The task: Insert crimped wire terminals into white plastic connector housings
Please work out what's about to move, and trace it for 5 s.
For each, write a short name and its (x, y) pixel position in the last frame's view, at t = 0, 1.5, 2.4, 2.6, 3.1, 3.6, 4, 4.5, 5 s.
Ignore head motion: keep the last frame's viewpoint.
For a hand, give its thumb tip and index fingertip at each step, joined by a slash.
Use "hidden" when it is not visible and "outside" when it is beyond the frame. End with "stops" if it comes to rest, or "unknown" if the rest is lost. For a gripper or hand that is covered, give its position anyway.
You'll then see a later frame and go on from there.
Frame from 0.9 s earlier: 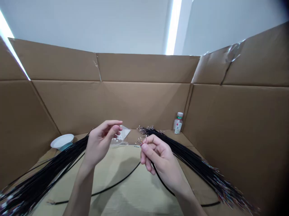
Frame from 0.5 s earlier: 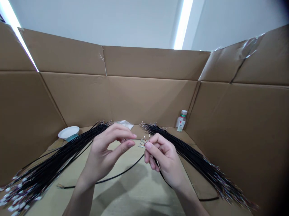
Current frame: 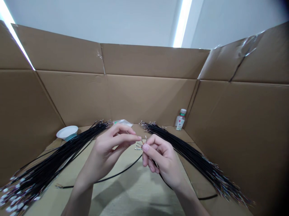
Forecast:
black cable with crimped wire ends: (166, 183) (190, 193) (192, 192) stops
white plastic connector housing: hidden (131, 133) (147, 142) (148, 142) (148, 143) (149, 143) (149, 143) (148, 140) (147, 140)
left hand: (130, 141)/(141, 141) (133, 136)/(136, 130) (147, 142)/(148, 136) (148, 140)/(147, 133) (149, 141)/(149, 133) (149, 141)/(149, 133) (150, 141)/(147, 131) (148, 140)/(144, 128) (147, 139)/(139, 130)
right hand: (142, 143)/(146, 151) (144, 149)/(147, 148) (154, 143)/(156, 146) (153, 145)/(155, 147) (153, 147)/(153, 146) (153, 146)/(154, 148) (153, 146)/(154, 147) (150, 146)/(150, 145) (152, 144)/(151, 145)

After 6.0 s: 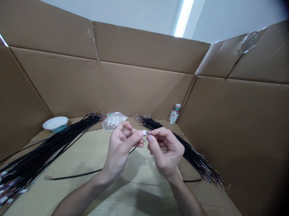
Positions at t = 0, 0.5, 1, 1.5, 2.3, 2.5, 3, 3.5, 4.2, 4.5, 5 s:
black cable with crimped wire ends: (185, 181) (183, 180) (183, 182) (160, 173) (186, 184) (186, 185) (158, 172) (164, 184) (165, 187) stops
white plastic connector housing: (144, 133) (144, 132) (142, 131) (138, 140) (138, 137) (138, 137) (141, 139) (146, 141) (147, 142) (149, 141) (150, 140)
left hand: (146, 131)/(130, 127) (144, 131)/(128, 132) (141, 129)/(130, 125) (138, 137)/(147, 124) (139, 135)/(143, 133) (140, 135)/(143, 134) (141, 137)/(141, 132) (146, 141)/(137, 133) (147, 140)/(138, 130) (149, 139)/(136, 132) (150, 139)/(134, 133)
right hand: (149, 136)/(149, 135) (149, 136)/(147, 138) (147, 132)/(149, 133) (141, 136)/(148, 137) (141, 139)/(145, 134) (145, 137)/(145, 136) (146, 136)/(146, 139) (151, 139)/(154, 146) (150, 141)/(154, 147) (153, 141)/(156, 148) (153, 141)/(156, 148)

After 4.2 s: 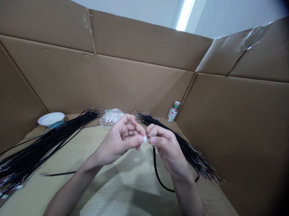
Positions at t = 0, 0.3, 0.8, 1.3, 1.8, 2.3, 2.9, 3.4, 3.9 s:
black cable with crimped wire ends: (163, 185) (163, 186) (162, 185) (162, 179) (162, 176) (161, 171) (160, 170) (159, 169) (166, 167)
white plastic connector housing: (145, 139) (148, 139) (148, 138) (147, 135) (145, 132) (141, 130) (139, 128) (137, 128) (161, 115)
black cable with fitted white connector: (74, 172) (74, 172) (74, 172) (74, 172) (74, 172) (74, 172) (74, 172) (74, 172) (92, 168)
left hand: (146, 137)/(136, 127) (148, 136)/(134, 129) (148, 136)/(132, 130) (145, 135)/(128, 133) (145, 132)/(127, 129) (139, 131)/(138, 125) (137, 127)/(137, 125) (137, 128)/(135, 123) (145, 137)/(143, 134)
right hand: (148, 138)/(153, 145) (151, 138)/(154, 145) (151, 139)/(155, 145) (148, 134)/(150, 141) (148, 132)/(149, 138) (150, 132)/(149, 134) (142, 133)/(143, 133) (143, 129)/(144, 129) (163, 121)/(164, 120)

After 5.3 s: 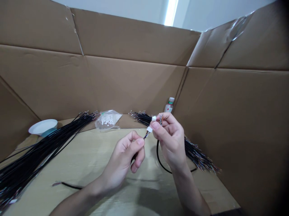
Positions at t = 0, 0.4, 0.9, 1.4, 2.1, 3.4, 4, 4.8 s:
black cable with crimped wire ends: (163, 167) (163, 167) (162, 169) (153, 167) (148, 164) (177, 175) (146, 162) (179, 178)
white plastic connector housing: (154, 119) (151, 120) (149, 119) (135, 128) (133, 125) (138, 122) (133, 126) (132, 133)
black cable with fitted white connector: (81, 188) (81, 189) (82, 160) (76, 165) stops
left hand: (144, 136)/(138, 149) (145, 138)/(139, 150) (136, 134)/(134, 137) (126, 133)/(133, 127) (129, 134)/(134, 134) (131, 131)/(130, 132) (130, 135)/(130, 136) (131, 131)/(130, 134)
right hand: (151, 123)/(156, 122) (150, 123)/(153, 122) (153, 121)/(151, 125) (137, 130)/(136, 134) (137, 129)/(136, 129) (141, 128)/(140, 127) (137, 132)/(136, 131) (134, 136)/(133, 136)

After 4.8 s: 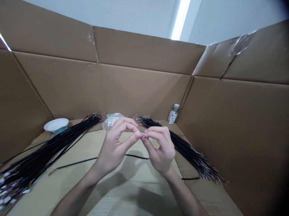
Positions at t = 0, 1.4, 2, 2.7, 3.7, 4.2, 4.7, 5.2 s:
black cable with crimped wire ends: (184, 179) (185, 180) (160, 177) (162, 180) (160, 175) (161, 175) (158, 172) (160, 178)
left hand: (140, 133)/(139, 136) (136, 134)/(133, 136) (142, 135)/(140, 135) (145, 132)/(132, 129) (142, 130)/(128, 134) (143, 130)/(129, 135) (141, 131)/(126, 136) (139, 137)/(130, 142)
right hand: (142, 138)/(142, 137) (140, 138)/(139, 138) (145, 131)/(146, 138) (147, 135)/(149, 141) (147, 131)/(148, 138) (146, 131)/(147, 136) (146, 131)/(147, 135) (142, 134)/(145, 141)

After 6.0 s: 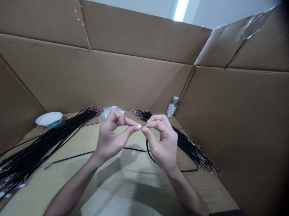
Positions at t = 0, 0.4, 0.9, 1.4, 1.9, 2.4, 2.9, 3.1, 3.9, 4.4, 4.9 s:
black cable with crimped wire ends: (153, 160) (151, 154) (160, 166) (159, 167) (158, 166) (157, 169) (157, 175) (157, 176) (157, 176) (159, 177) (160, 178)
white plastic connector housing: (140, 127) (140, 128) (143, 130) (140, 128) (138, 128) (136, 128) (137, 131) (139, 132) (142, 134) stops
left hand: (139, 126)/(121, 126) (140, 126)/(124, 125) (143, 129)/(125, 126) (141, 127)/(126, 122) (135, 128)/(140, 126) (136, 125)/(142, 128) (139, 130)/(146, 133) (139, 128)/(139, 120) (142, 129)/(139, 123) stops
right hand: (143, 126)/(145, 131) (146, 126)/(146, 130) (147, 129)/(149, 132) (142, 128)/(146, 131) (140, 128)/(143, 129) (140, 129)/(140, 130) (141, 131)/(141, 136) (141, 133)/(143, 138) (143, 137)/(146, 142) (146, 137)/(148, 142) (146, 138)/(149, 142)

